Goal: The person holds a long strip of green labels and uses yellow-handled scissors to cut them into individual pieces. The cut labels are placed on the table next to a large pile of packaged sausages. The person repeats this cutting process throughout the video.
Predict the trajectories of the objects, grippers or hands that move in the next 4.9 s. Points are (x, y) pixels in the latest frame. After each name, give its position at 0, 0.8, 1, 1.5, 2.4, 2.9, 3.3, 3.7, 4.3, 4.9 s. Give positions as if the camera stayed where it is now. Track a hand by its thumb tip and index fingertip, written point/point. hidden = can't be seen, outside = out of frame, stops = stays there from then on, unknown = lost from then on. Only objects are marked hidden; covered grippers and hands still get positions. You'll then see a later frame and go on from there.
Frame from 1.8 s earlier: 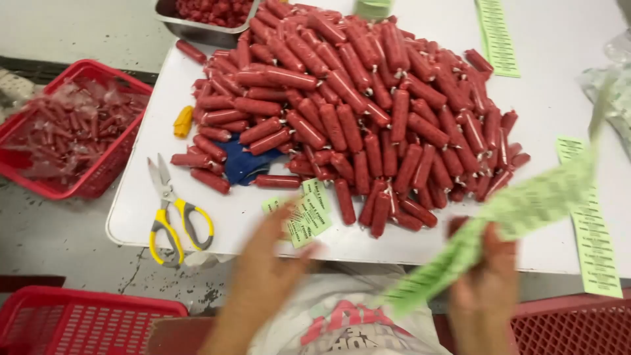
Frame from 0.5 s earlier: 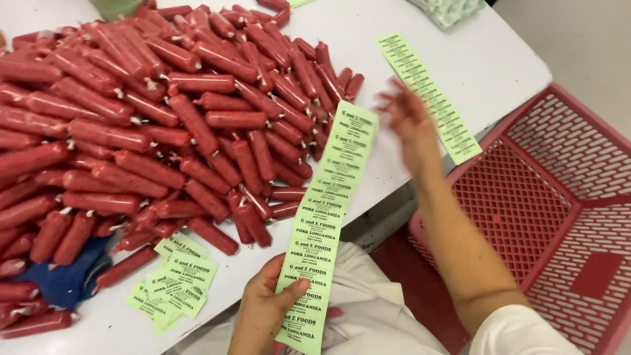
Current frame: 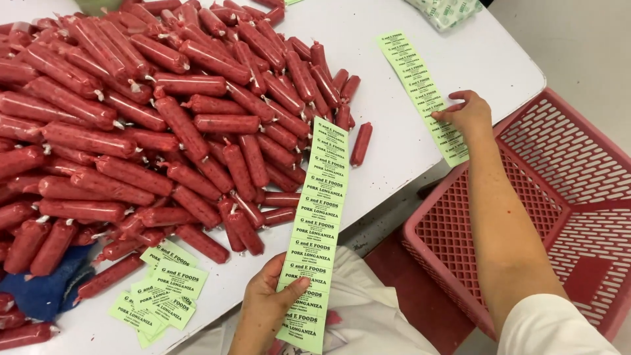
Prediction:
long green label strip: (317, 229) (322, 212) (317, 206) (341, 241) (290, 227) (307, 175) (225, 241) (256, 238) (288, 224) (307, 199)
long green label strip: (424, 97) (374, 150) (342, 211) (350, 223) hidden hidden hidden hidden hidden hidden
left hand: (308, 281)/(304, 256) (318, 257)/(316, 237) (306, 245)/(310, 235) (329, 277)/(330, 237) (261, 307)/(234, 300) (244, 306)/(237, 299) (237, 311)/(209, 290) (237, 310)/(211, 285) (192, 306)/(173, 263) (199, 281)/(215, 282)
right hand: (432, 115)/(451, 98) (387, 194)/(395, 164) (349, 231)/(365, 196) (378, 249)/(335, 242) (238, 259)/(216, 188) (284, 191)/(281, 117) outside/(118, 302) outside/(126, 267) (278, 233)/(261, 168) (311, 204)/(299, 166)

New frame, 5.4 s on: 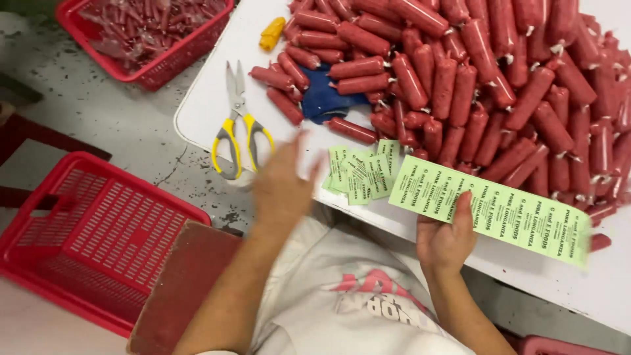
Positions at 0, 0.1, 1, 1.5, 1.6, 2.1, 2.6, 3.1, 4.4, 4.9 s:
yellow-handled scissors: (239, 118) (239, 118) (352, 246) (366, 231) (366, 231) (364, 232) (364, 230) (365, 230) (385, 197) (401, 167)
long green label strip: (488, 210) (475, 203) (472, 184) (456, 195) (455, 195) (454, 195) (453, 195) (448, 199) (461, 219) (451, 213)
left hand: (323, 152)/(302, 135) (263, 142)/(238, 130) (347, 287)/(352, 233) (356, 264)/(366, 212) (355, 263)/(366, 211) (355, 264)/(364, 212) (350, 261)/(363, 216) (361, 260)/(369, 216) (385, 238)/(378, 184) (386, 196)/(388, 154)
right hand: (470, 199)/(471, 180) (467, 196)/(466, 176) (476, 168)/(457, 143) (454, 183)/(436, 174) (452, 182)/(433, 171) (451, 184)/(438, 179) (451, 185)/(437, 170) (439, 189)/(422, 170) (449, 207)/(445, 178) (452, 214)/(444, 181)

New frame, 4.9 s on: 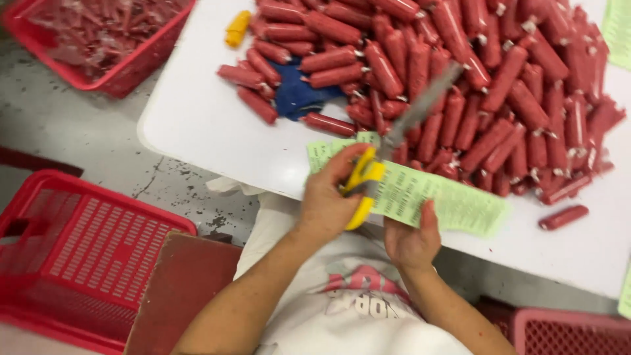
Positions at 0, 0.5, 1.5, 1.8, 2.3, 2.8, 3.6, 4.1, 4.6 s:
yellow-handled scissors: (381, 158) (360, 246) (364, 225) (362, 224) (357, 221) (352, 218) (347, 204) (356, 154) (363, 222)
long green label strip: (434, 200) (462, 164) (447, 177) (438, 179) (429, 185) (421, 188) (441, 194) (421, 200) (468, 166)
left hand: (368, 190)/(365, 146) (339, 273)/(359, 229) (348, 255)/(363, 209) (362, 253)/(364, 210) (359, 251)/(360, 209) (358, 246)/(357, 209) (361, 240)/(348, 191) (372, 195)/(361, 148) (365, 253)/(363, 210)
right hand: (435, 201)/(425, 168) (482, 165)/(456, 135) (457, 175)/(445, 153) (445, 174)/(430, 152) (425, 177)/(402, 160) (409, 176)/(386, 164) (429, 182)/(404, 153) (425, 206)/(423, 172) (486, 171)/(480, 149)

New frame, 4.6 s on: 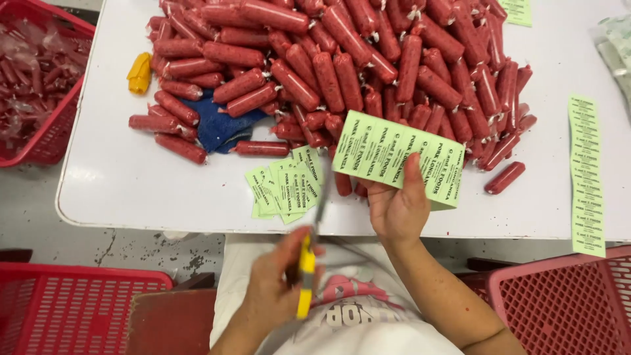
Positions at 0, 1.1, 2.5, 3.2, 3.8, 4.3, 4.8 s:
yellow-handled scissors: (312, 242) (330, 232) (304, 238) (322, 252) (303, 179) (327, 247) (340, 229)
long green label strip: (399, 158) (391, 163) (357, 186) (374, 184) (373, 200) (409, 140) (402, 154)
left hand: (321, 272)/(308, 230) (332, 258)/(330, 219) (317, 261)/(312, 224) (320, 276)/(310, 238) (325, 216)/(304, 170) (329, 279)/(324, 229) (329, 257)/(336, 207)
right hand: (415, 160)/(408, 138) (405, 163)/(399, 145) (346, 181)/(339, 161) (352, 181)/(342, 167) (378, 204)/(374, 164) (439, 144)/(421, 116) (426, 158)/(415, 139)

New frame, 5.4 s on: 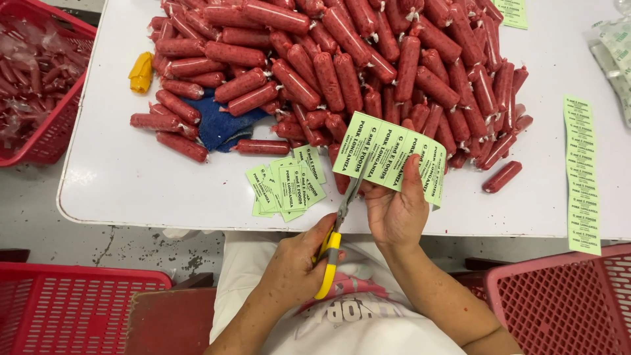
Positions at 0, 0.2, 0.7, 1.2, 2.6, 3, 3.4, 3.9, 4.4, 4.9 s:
yellow-handled scissors: (336, 229) (332, 230) (314, 240) (308, 241) (295, 179) (322, 259) (334, 236) (332, 234) (331, 233) (328, 240)
long green label strip: (391, 157) (381, 162) (354, 177) (346, 184) (365, 199) (444, 170) (433, 175) (426, 177) (426, 179) (417, 178)
left hand: (337, 255)/(338, 218) (342, 258)/(333, 216) (326, 264)/(319, 226) (320, 263)/(314, 228) (316, 214)/(293, 170) (332, 287)/(330, 243) (326, 269)/(326, 221) (330, 262)/(326, 217) (326, 262)/(325, 219) (331, 268)/(323, 220)
right hand: (415, 159)/(408, 131) (401, 163)/(390, 148) (361, 174)/(346, 156) (349, 180)/(340, 156) (377, 199)/(367, 168) (419, 153)/(395, 130) (403, 160)/(383, 146) (399, 162)/(387, 145) (394, 162)/(388, 145) (388, 166)/(370, 151)

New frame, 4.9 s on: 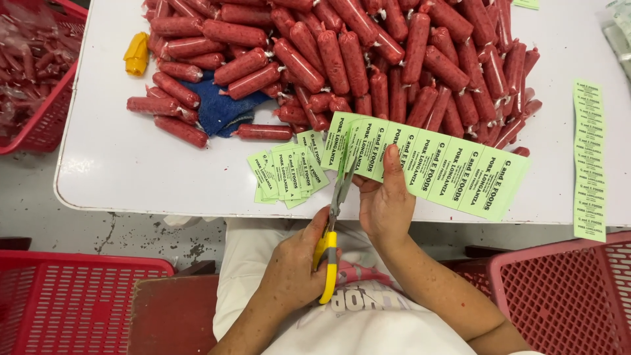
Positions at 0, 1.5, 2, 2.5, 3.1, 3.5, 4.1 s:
yellow-handled scissors: (331, 227) (332, 223) (324, 227) (319, 227) (312, 226) (307, 218) (304, 168)
long green label strip: (424, 163) (425, 162) (411, 171) (396, 177) (381, 177) (375, 174) (406, 197)
left hand: (335, 254)/(327, 206) (335, 248)/(327, 210) (333, 252)/(323, 213) (330, 254)/(322, 217) (326, 249)/(321, 217) (324, 242)/(319, 219) (334, 203)/(305, 153)
right hand: (394, 150)/(375, 136) (391, 148)/(386, 131) (354, 188)/(372, 163) (358, 168)/(351, 152) (347, 179)/(341, 169) (341, 179)/(336, 168) (362, 188)/(350, 155)

